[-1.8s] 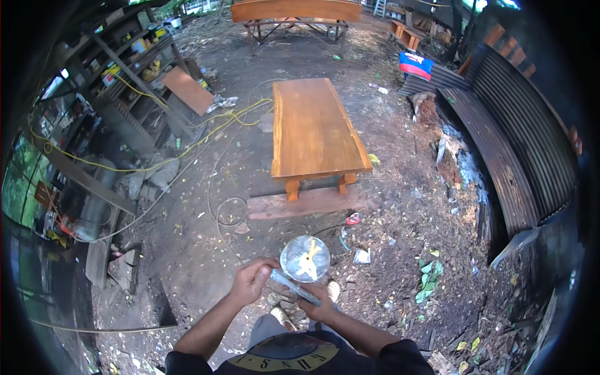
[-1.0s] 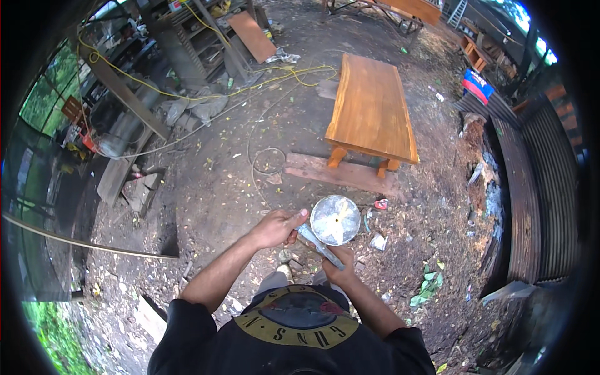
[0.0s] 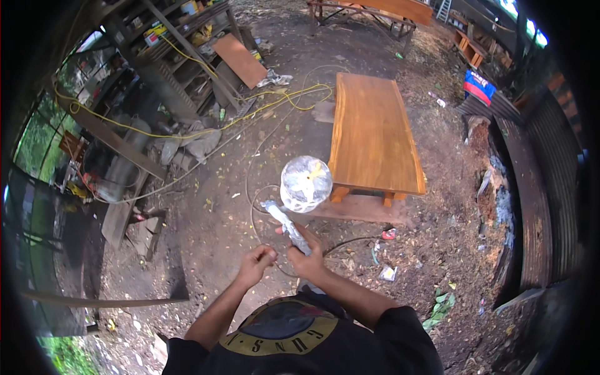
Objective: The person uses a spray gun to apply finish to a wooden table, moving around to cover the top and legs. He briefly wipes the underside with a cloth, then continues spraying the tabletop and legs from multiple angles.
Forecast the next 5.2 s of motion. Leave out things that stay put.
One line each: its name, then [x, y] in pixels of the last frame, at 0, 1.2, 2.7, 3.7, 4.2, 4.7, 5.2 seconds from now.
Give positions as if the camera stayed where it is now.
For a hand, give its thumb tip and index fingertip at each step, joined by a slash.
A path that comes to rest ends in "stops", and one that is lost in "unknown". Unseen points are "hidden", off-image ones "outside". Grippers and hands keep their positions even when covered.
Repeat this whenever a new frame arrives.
metal spray gun with cup: [296, 208] [338, 30] [374, 67] [396, 130] [405, 170] [390, 133] [375, 81]
beige air hose: [279, 268] [269, 190] [280, 121] [279, 130] [285, 149] [276, 137] [271, 125]
left hand: [273, 259]/[271, 256] [174, 150]/[172, 150] [273, 36]/[267, 41] [302, 51]/[298, 52] [310, 63]/[308, 62] [298, 55]/[295, 55] [271, 45]/[266, 46]
right hand: [293, 246]/[287, 225] [314, 54]/[328, 39] [357, 68]/[360, 70] [379, 125]/[382, 128] [387, 160]/[390, 167] [373, 128]/[375, 131] [360, 80]/[363, 83]

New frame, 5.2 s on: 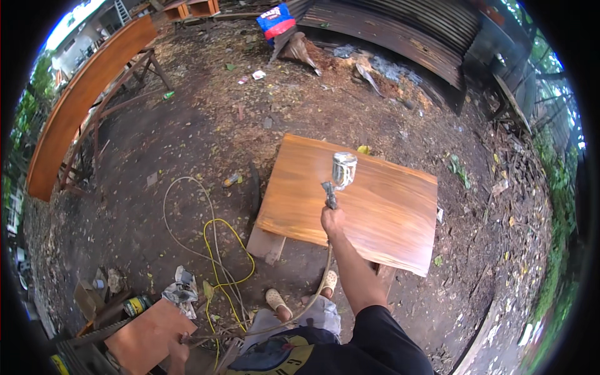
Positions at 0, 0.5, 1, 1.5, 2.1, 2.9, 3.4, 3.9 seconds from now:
metal spray gun with cup: [337, 183] [286, 184] [401, 215] [449, 237] [427, 248] [308, 222] [317, 235] [413, 264]
beige air hose: [291, 322] [274, 332] [317, 337] [353, 331] [322, 340] [274, 350] [275, 358] [313, 357]
left hand: [185, 334]/[184, 340] [185, 348]/[178, 342] [223, 327]/[216, 328] [265, 323]/[253, 322] [234, 335]/[225, 332] [196, 362]/[190, 361] [200, 356]/[193, 354] [232, 341]/[223, 336]
right hand: [328, 207]/[328, 202] [285, 211]/[284, 206] [389, 237]/[388, 232] [436, 254]/[437, 249] [412, 265]/[412, 261] [301, 249]/[301, 243] [309, 261]/[312, 259] [398, 282]/[398, 281]

